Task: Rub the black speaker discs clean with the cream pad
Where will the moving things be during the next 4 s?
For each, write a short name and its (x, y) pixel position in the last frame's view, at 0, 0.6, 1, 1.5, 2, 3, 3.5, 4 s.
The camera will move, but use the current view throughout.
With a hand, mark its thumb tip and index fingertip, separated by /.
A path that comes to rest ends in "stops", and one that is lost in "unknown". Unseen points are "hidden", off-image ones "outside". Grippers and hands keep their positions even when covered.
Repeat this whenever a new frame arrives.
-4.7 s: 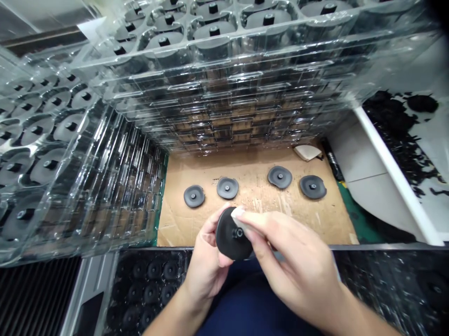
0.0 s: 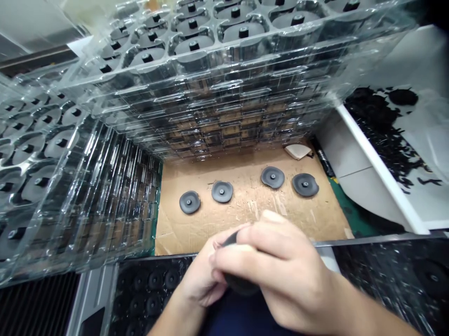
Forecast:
black speaker disc: (235, 245) (225, 234) (220, 233) (234, 245) (230, 241) (224, 234) (230, 231) (224, 243)
cream triangular pad: (261, 231) (251, 273) (225, 258) (230, 220) (230, 205) hidden hidden (260, 290)
right hand: (254, 260)/(224, 267) (261, 265)/(241, 255) (229, 255)/(210, 249) (250, 239)/(229, 235) (245, 214)/(224, 216) (249, 220)/(239, 217) (238, 233)/(216, 224) (262, 273)/(246, 283)

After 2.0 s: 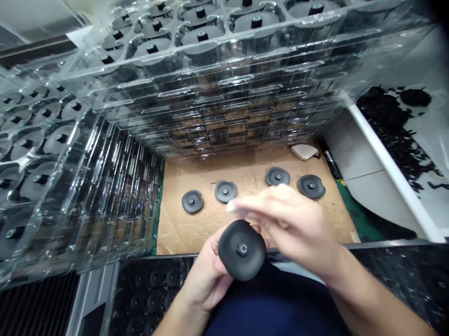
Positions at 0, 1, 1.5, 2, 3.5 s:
black speaker disc: (237, 245) (230, 238) (236, 235) (231, 248) hidden
cream triangular pad: (237, 208) hidden hidden (269, 299) hidden
right hand: (254, 219)/(231, 219) (253, 222)/(243, 218) (246, 238)/(223, 229) (271, 280)/(254, 291) (246, 243)/(221, 251)

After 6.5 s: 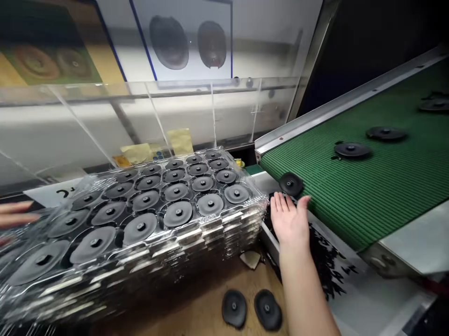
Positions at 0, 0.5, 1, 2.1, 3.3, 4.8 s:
black speaker disc: (290, 184) (298, 185) hidden outside outside outside
right hand: (303, 195)/(286, 190) (288, 187)/(280, 185) unknown

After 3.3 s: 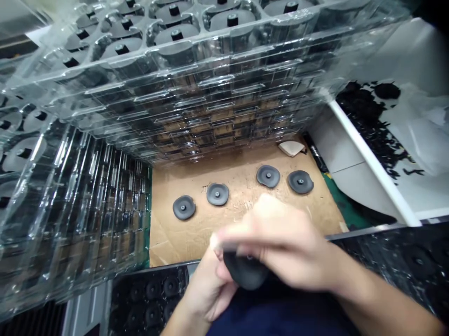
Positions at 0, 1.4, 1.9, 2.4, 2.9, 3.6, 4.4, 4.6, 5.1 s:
black speaker disc: (246, 262) (251, 261) (251, 252) (247, 264) (232, 249) (236, 244) (240, 237) (232, 242) (252, 244)
cream triangular pad: (217, 243) hidden (269, 224) (262, 219) (250, 210) (264, 209) (282, 209) (247, 272) (238, 263)
left hand: (238, 259)/(248, 223) (247, 259)/(250, 220) (234, 261)/(250, 227) (247, 260)/(251, 221) (231, 265)/(232, 217) unknown
right hand: (244, 235)/(223, 235) (256, 240)/(228, 252) (276, 225)/(264, 217) (267, 243)/(237, 251) (261, 214)/(241, 214) (269, 256)/(233, 258) (275, 215)/(261, 203) (242, 259)/(221, 257) (264, 273)/(236, 262)

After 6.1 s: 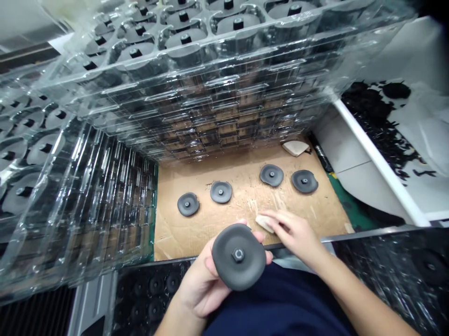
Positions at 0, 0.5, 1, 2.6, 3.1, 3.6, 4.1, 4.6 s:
black speaker disc: (239, 256) (242, 251) (237, 244) (252, 283) (255, 277) (262, 283) (253, 277) (253, 277)
cream triangular pad: (265, 223) (236, 230) (278, 257) (254, 209) (265, 230) hidden hidden hidden
left hand: (227, 262)/(247, 225) (238, 255)/(238, 222) (244, 266)/(223, 211) (250, 271)/(268, 245) (255, 270)/(275, 253) (253, 253)/(276, 272) (249, 278)/(267, 245) (244, 287)/(268, 247)
right hand: (271, 218)/(260, 213) (263, 235)/(237, 229) (280, 247)/(266, 235) (267, 212)/(245, 211) (280, 231)/(255, 227) (258, 258)/(237, 273) (269, 243)/(257, 239) (269, 241)/(256, 237)

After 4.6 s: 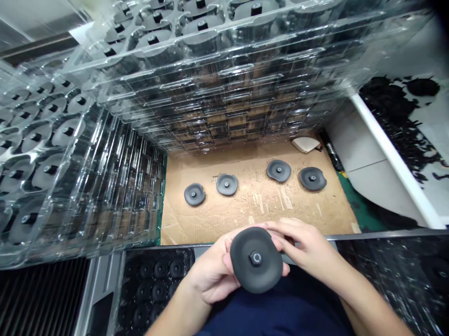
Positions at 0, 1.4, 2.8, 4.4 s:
black speaker disc: (256, 259) (243, 234) hidden (248, 246)
cream triangular pad: hidden (282, 225) hidden (258, 202)
left hand: (248, 265)/(272, 235) (239, 252)/(235, 209) unknown
right hand: (272, 233)/(259, 228) (283, 223)/(273, 214) (250, 242)/(227, 247) (262, 252)/(257, 249)

